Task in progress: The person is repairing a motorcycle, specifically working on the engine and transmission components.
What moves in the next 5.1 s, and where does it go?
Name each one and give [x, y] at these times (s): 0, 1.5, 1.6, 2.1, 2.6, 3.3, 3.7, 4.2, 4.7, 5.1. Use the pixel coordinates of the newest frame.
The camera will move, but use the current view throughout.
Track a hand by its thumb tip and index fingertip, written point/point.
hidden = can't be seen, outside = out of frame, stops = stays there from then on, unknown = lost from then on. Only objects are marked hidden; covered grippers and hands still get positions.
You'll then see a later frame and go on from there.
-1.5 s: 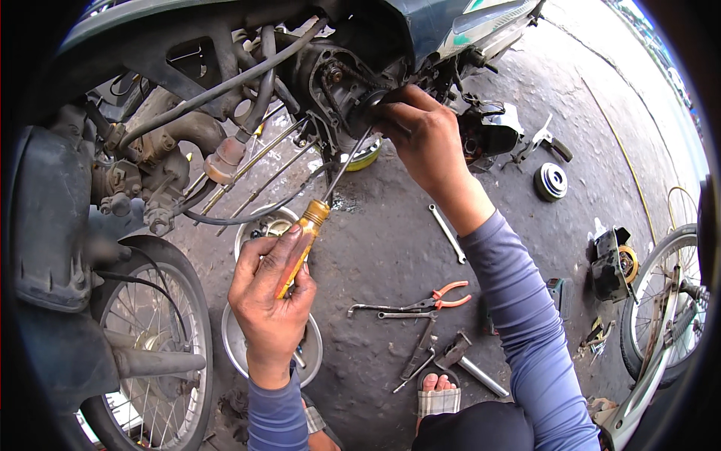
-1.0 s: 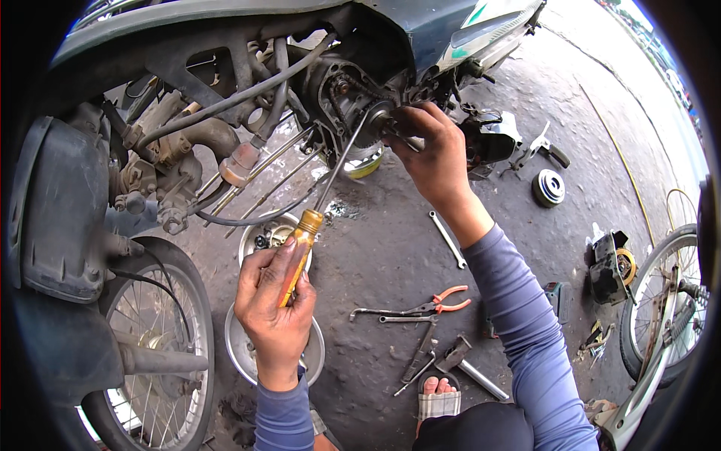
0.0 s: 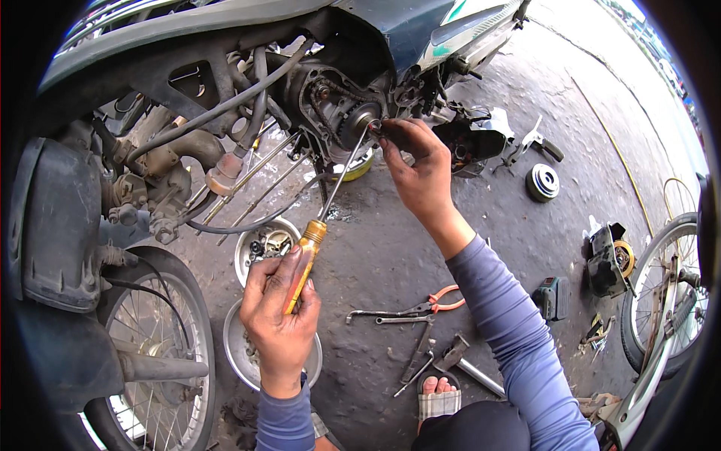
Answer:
yellow-handled screwdriver: [314, 231] [319, 231] [318, 235] [310, 254] [402, 332] [394, 338] stops
round metal flywheel rotor: [543, 182] [543, 182] [543, 182] [543, 182] [543, 182] [543, 182] [538, 178] [523, 236] [520, 246] [521, 247]
small metal circlip: hidden hidden hidden hidden [431, 210] [432, 252] [467, 234] [494, 234] hidden hidden
left hand: [304, 288]/[299, 246] [306, 285]/[301, 246] [311, 290]/[297, 252] [307, 307]/[294, 277] [389, 353]/[388, 337] [429, 257]/[431, 253] [467, 239]/[468, 236] [495, 235]/[494, 234] [523, 260]/[524, 255] [514, 261]/[517, 252]
right hand: [387, 141]/[386, 127] [393, 134]/[372, 122] [393, 136]/[373, 121] [398, 130]/[396, 123] [439, 208]/[431, 210] [468, 237]/[475, 230] [525, 186]/[550, 168] [531, 246]/[525, 218] [541, 258]/[513, 241] [547, 255]/[521, 233]

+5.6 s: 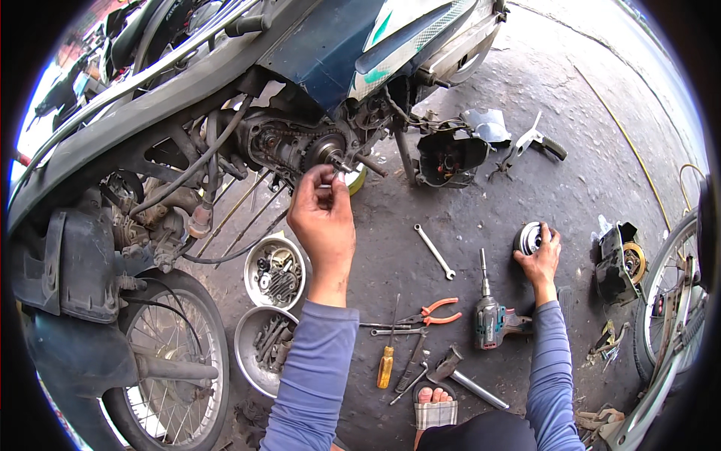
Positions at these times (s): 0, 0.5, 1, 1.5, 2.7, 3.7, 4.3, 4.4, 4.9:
small orange-handled pliers: [427, 316] [427, 316] [427, 316] [427, 316] [342, 213] [338, 240] [486, 352] [475, 338] [453, 335]
small metal circlip: hidden hidden hidden hidden hidden hidden [467, 314] [455, 295] hidden
left hand: [340, 174]/[335, 170] [336, 159]/[331, 159] [334, 165]/[334, 154] [331, 163]/[333, 154] [303, 409]/[303, 380] [305, 348]/[304, 322] [460, 322]/[462, 318] [453, 297]/[455, 296] [457, 277]/[458, 272]
right hand: [521, 255]/[545, 223] [520, 255]/[546, 222] [519, 256]/[545, 222] [490, 273]/[507, 235] [341, 219]/[332, 228] [323, 254]/[323, 253] [479, 365]/[479, 375] [469, 348]/[471, 357] [518, 264]/[543, 231]

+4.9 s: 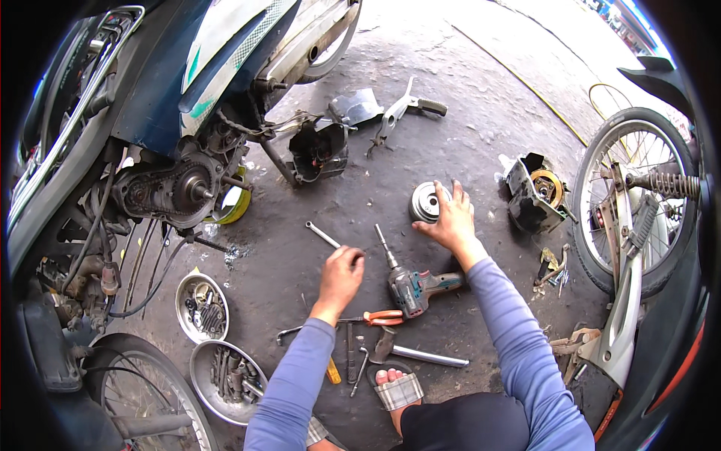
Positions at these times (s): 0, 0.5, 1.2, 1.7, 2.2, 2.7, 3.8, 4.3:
round metal flywheel rotor: [429, 202] [435, 201] [427, 207] [427, 202] [430, 196] [437, 190] [446, 191] [446, 191]
left hand: [361, 259]/[360, 254] [404, 226]/[405, 224] [433, 237]/[424, 215] [443, 243]/[433, 216] [423, 248]/[406, 225] [297, 325]/[291, 318] [317, 340]/[309, 327] [313, 324]/[307, 313]
right hand: [420, 228]/[435, 189] [428, 220]/[443, 185] [454, 209]/[425, 198] [455, 205]/[427, 204] [422, 215]/[433, 177] [424, 213]/[430, 182] [457, 315]/[464, 310] [438, 442]/[436, 443]

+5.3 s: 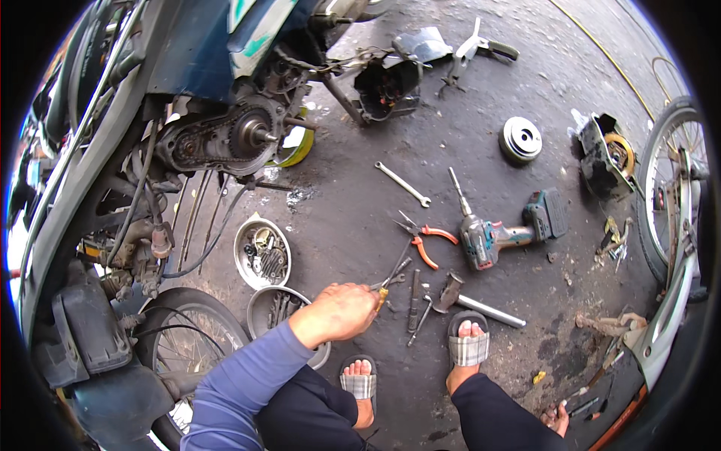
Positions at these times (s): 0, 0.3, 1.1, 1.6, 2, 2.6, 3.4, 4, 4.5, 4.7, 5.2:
left hand: [368, 308]/[367, 294] [325, 323]/[326, 314] outside outside outside outside outside outside outside outside outside
right hand: [497, 365]/[489, 365] [546, 426]/[526, 422] outside outside outside outside outside outside outside unknown

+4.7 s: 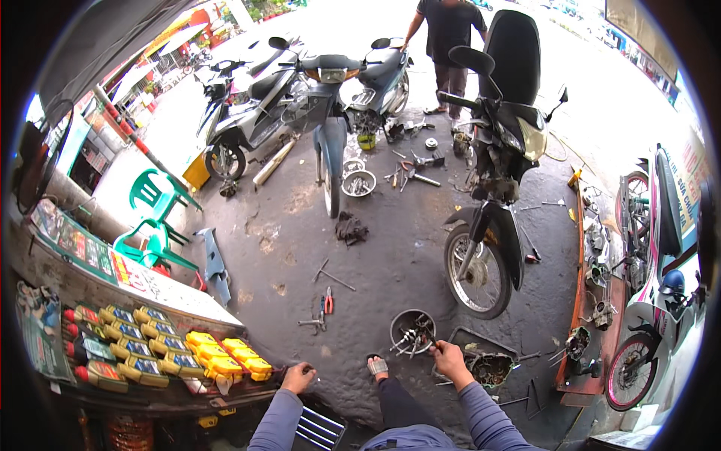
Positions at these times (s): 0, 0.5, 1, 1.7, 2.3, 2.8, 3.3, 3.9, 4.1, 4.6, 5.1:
large orange-handled circlip pliers: [435, 344] [402, 220] [417, 180] [414, 142] [410, 135] [389, 133] [383, 134] [380, 129] stops
left hand: [314, 372]/[311, 370] [284, 336]/[283, 339] [355, 174]/[353, 175] [364, 166]/[364, 167] [383, 145]/[382, 146] [388, 130]/[389, 133] [378, 129]/[379, 131] [373, 124]/[375, 125] stops
right hand: [434, 345]/[440, 349] [397, 222]/[396, 230] [416, 188]/[421, 192] [417, 149]/[419, 152] [412, 140]/[415, 141] [391, 138]/[393, 139] [393, 140]/[386, 140] [392, 133]/[383, 133] stops

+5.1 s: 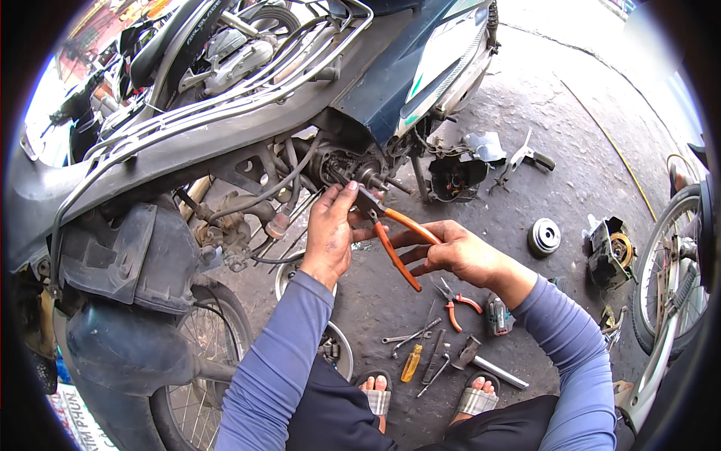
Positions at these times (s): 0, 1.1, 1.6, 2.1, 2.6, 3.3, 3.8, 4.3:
large orange-handled circlip pliers: [381, 216] [385, 215] [391, 200] [393, 196] [390, 206] [447, 279] [466, 319] [466, 319]
left hand: [352, 182]/[362, 189] [350, 182]/[364, 185] [348, 174]/[365, 175] [347, 173]/[366, 173] [348, 176]/[365, 176] [381, 233]/[384, 233] [468, 286]/[464, 283] [542, 352]/[538, 347]
right hand: [431, 260]/[395, 241] [435, 258]/[391, 230] [448, 227]/[406, 220] [450, 217]/[409, 215] [445, 234]/[397, 227] [500, 313]/[456, 295] [515, 279]/[523, 257] [532, 245]/[554, 218]

